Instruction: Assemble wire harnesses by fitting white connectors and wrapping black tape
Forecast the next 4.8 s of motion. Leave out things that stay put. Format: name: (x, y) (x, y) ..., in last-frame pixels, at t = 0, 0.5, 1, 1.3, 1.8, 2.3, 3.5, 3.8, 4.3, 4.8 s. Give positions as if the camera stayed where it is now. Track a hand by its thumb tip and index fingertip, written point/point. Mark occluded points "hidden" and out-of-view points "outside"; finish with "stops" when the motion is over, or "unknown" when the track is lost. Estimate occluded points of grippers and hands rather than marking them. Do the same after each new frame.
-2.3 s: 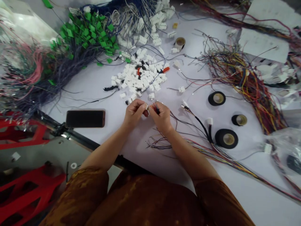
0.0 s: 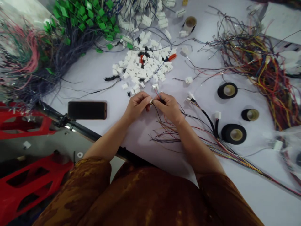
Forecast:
left hand: (152, 98)/(150, 101) (151, 97)/(148, 101) (148, 93)/(147, 97) (148, 96)/(149, 95) (149, 94)/(148, 98) (148, 92)/(147, 98) (152, 96)/(148, 101) (151, 95)/(148, 100) (150, 95)/(147, 101) (151, 97)/(149, 98)

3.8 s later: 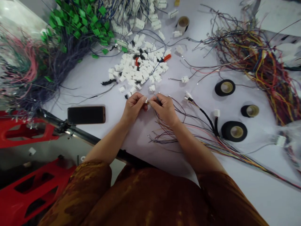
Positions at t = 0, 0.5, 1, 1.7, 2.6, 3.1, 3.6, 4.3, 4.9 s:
multicolored wire harness: (200, 137) (200, 138) (200, 139) (200, 137) (196, 139) (198, 139) (196, 136) (194, 144) (192, 147)
white multi-pin connector: (146, 100) (146, 101) (147, 100) (144, 100) (147, 103) (147, 102) (145, 102) (134, 104) (127, 109)
left hand: (147, 97)/(144, 102) (146, 97)/(144, 102) (147, 99)/(146, 99) (144, 95)/(143, 101) (149, 101)/(145, 105) (148, 98)/(145, 104) (152, 104)/(149, 101) (140, 103)/(137, 105) (132, 108)/(134, 108)
right hand: (150, 101)/(152, 106) (149, 102)/(151, 106) (151, 98)/(152, 104) (150, 101)/(151, 105) (149, 104)/(152, 107) (151, 103)/(153, 107) (150, 104)/(151, 107) (144, 108)/(148, 111) (140, 113)/(141, 114)

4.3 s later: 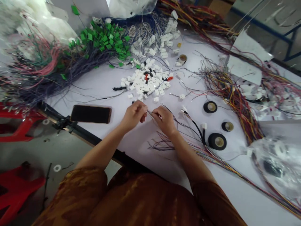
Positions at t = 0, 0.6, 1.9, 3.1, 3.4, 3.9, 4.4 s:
multicolored wire harness: (190, 146) (187, 150) (181, 155) (183, 155) (181, 150) (183, 154) (186, 155)
white multi-pin connector: (144, 109) (139, 113) (138, 115) (141, 110) (141, 110) (140, 112) (142, 115)
large black tape roll: (217, 141) (217, 141) (179, 116) (164, 115) (147, 129) (164, 119) (165, 117)
left hand: (150, 109)/(146, 111) (143, 112)/(144, 112) (145, 118)/(146, 115) (144, 110)/(143, 112) (145, 107)/(143, 110) (144, 114)/(142, 113) (144, 114)/(144, 114)
right hand: (152, 114)/(153, 117) (147, 117)/(146, 119) (180, 115)/(183, 110) (164, 113)/(167, 104) (145, 139)/(149, 126) (158, 123)/(161, 114) (164, 115)/(166, 113)

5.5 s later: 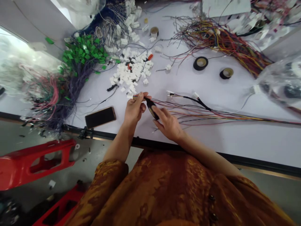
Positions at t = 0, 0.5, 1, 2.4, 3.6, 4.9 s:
multicolored wire harness: (190, 114) (191, 116) (193, 116) (202, 117) (211, 119) (214, 118)
white multi-pin connector: (140, 97) (137, 110) (132, 111) (135, 100) (129, 104) (151, 58)
large black tape roll: (153, 110) (151, 116) (157, 96) (179, 102) (191, 115) (186, 110)
left hand: (143, 91)/(148, 95) (150, 106)/(154, 105) (148, 105)/(151, 105) (162, 106)/(161, 100) (159, 97)/(161, 100) (184, 100)/(174, 106)
right hand: (156, 117)/(154, 106) (152, 99)/(157, 102) (155, 88)/(155, 90) (180, 101)/(181, 95) (181, 117)/(180, 106) (171, 114)/(177, 98)

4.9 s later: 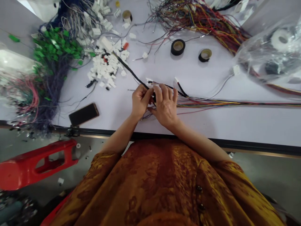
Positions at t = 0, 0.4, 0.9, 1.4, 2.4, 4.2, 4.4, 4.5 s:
multicolored wire harness: (186, 103) (184, 103) (182, 103) (182, 103) (180, 97) (177, 96) stops
white multi-pin connector: (107, 45) (102, 49) (99, 71) (101, 76) (102, 73) hidden hidden hidden
large black tape roll: (155, 97) (168, 95) (164, 96) (170, 94) (213, 73) stops
left hand: (154, 88)/(148, 96) (153, 86)/(149, 93) (159, 94)/(153, 95) (160, 94)/(156, 94) (156, 83)/(154, 86) (139, 85)/(136, 86) (135, 81)/(132, 83) (133, 80)/(131, 82)
right hand: (147, 104)/(151, 87) (164, 91)/(162, 90) (160, 100)/(157, 96) (159, 96)/(159, 95) (183, 78)/(183, 79) (174, 88)/(172, 88) (170, 87)/(168, 88) (167, 86)/(165, 87)

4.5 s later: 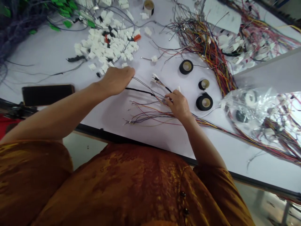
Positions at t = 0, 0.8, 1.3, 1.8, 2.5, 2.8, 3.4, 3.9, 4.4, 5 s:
multicolored wire harness: (172, 111) (170, 109) (169, 107) (165, 107) (166, 104) (167, 105) (167, 105) (167, 107) (162, 105) (164, 106)
small white connector: hidden hidden hidden hidden (119, 68) (125, 73) (124, 75) (126, 78) (130, 79) (127, 77)
left hand: (134, 78)/(130, 79) (138, 86)/(138, 89) (138, 91)/(139, 92) (120, 76)/(122, 79) (115, 58)/(114, 67) (124, 68)/(126, 71) (124, 68)/(123, 75) (126, 73)/(124, 78) (129, 74)/(127, 79) (128, 71)/(127, 79)
right hand: (167, 98)/(164, 98) (151, 74)/(156, 79) (145, 78)/(148, 84) (127, 78)/(131, 83) (132, 74)/(130, 75) (132, 75)/(129, 75) (131, 77)/(131, 82) (133, 80)/(134, 84) (131, 79)/(132, 84) (133, 79)/(135, 83)

